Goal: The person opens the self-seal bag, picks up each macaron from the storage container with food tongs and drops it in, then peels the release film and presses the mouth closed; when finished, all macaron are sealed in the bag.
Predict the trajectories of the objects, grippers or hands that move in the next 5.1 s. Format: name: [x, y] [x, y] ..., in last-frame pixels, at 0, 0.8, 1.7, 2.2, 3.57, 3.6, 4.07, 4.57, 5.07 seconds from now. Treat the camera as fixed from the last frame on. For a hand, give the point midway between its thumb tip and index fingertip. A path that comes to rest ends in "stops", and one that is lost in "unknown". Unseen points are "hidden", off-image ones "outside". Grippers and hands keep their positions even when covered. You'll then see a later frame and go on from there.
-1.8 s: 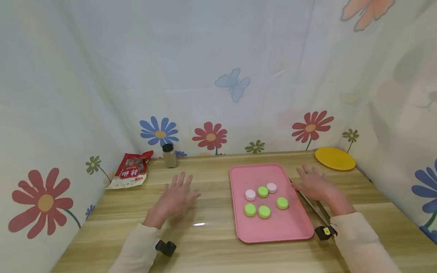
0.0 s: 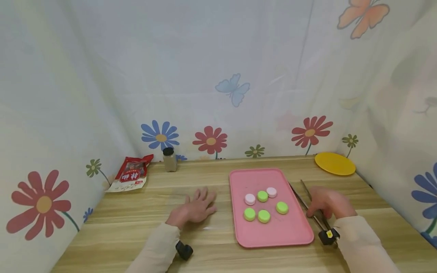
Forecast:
metal food tongs: [313, 210] [313, 210] [313, 210] [313, 210] [313, 210] [313, 210] [314, 209] [319, 192] [313, 191]
right hand: [304, 207] [304, 207] [304, 206] [304, 207] [303, 206] [303, 206] [305, 204] [316, 195] [310, 193]

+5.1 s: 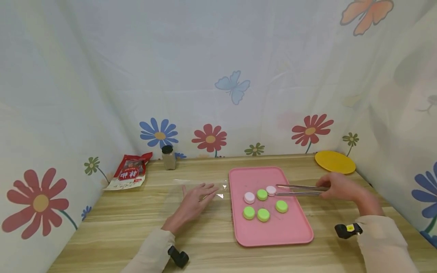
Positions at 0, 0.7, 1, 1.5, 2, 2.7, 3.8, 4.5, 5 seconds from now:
metal food tongs: [313, 190] [310, 191] [308, 186] [290, 185] [268, 192] [233, 189] [222, 190] [247, 189] [278, 187]
pink macaron: [271, 190] [272, 191] [268, 184] [251, 184] [230, 193] hidden [184, 196] stops
right hand: [310, 192] [303, 192] [301, 187] [285, 186] [263, 191] [237, 188] [223, 190] [244, 188] [277, 189]

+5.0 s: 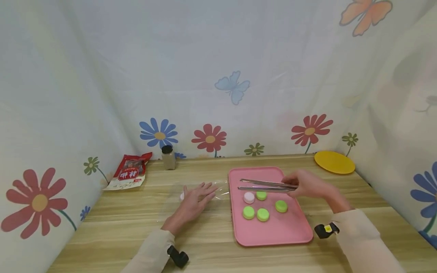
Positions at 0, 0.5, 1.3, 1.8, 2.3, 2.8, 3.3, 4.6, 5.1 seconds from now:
metal food tongs: [278, 187] [301, 193] [301, 193] [302, 196] [302, 196] [301, 195] [284, 189] [240, 190] [233, 189]
green macaron: [262, 195] [262, 195] [262, 195] [262, 195] [262, 195] [261, 192] [244, 186] hidden hidden
right hand: [277, 189] [299, 193] [300, 194] [300, 198] [300, 198] [299, 196] [284, 192] [240, 194] [234, 193]

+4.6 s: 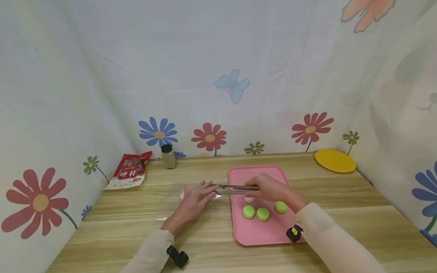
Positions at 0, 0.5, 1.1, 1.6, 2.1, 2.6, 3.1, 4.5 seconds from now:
metal food tongs: [240, 190] [233, 188] [226, 188] [224, 186] [226, 188] [224, 188] [230, 190] [307, 192]
right hand: [240, 194] [234, 192] [226, 190] [223, 189] [225, 191] [223, 191] [230, 194] [307, 193]

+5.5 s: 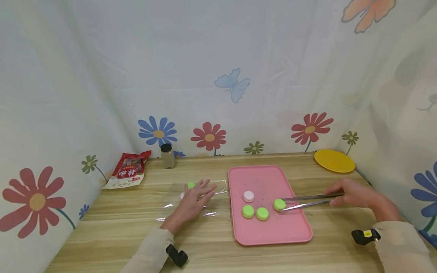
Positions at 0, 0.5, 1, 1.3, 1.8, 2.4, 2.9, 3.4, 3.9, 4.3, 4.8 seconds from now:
metal food tongs: [318, 200] [289, 191] [261, 194] [246, 194] [235, 194] [230, 195] [226, 197] [223, 196] [237, 197] [274, 194] [286, 193]
green macaron: [279, 204] [250, 193] [222, 198] [209, 202] hidden hidden hidden hidden hidden hidden hidden
right hand: [319, 198] [290, 190] [262, 194] [248, 194] [238, 194] [231, 194] [226, 196] [222, 196] [239, 196] [275, 192] [283, 191]

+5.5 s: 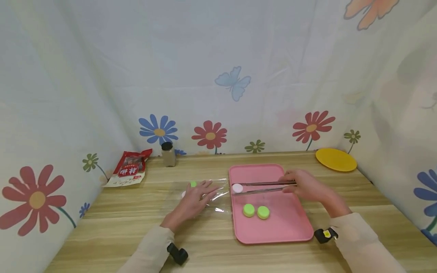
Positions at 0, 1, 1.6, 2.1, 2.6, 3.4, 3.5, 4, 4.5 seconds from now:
metal food tongs: [275, 187] [264, 189] [246, 188] [234, 188] [234, 189] [229, 189] stops
pink macaron: [237, 188] [228, 195] hidden hidden hidden hidden hidden hidden hidden
right hand: [274, 186] [263, 188] [248, 189] [235, 190] [237, 190] [231, 191] stops

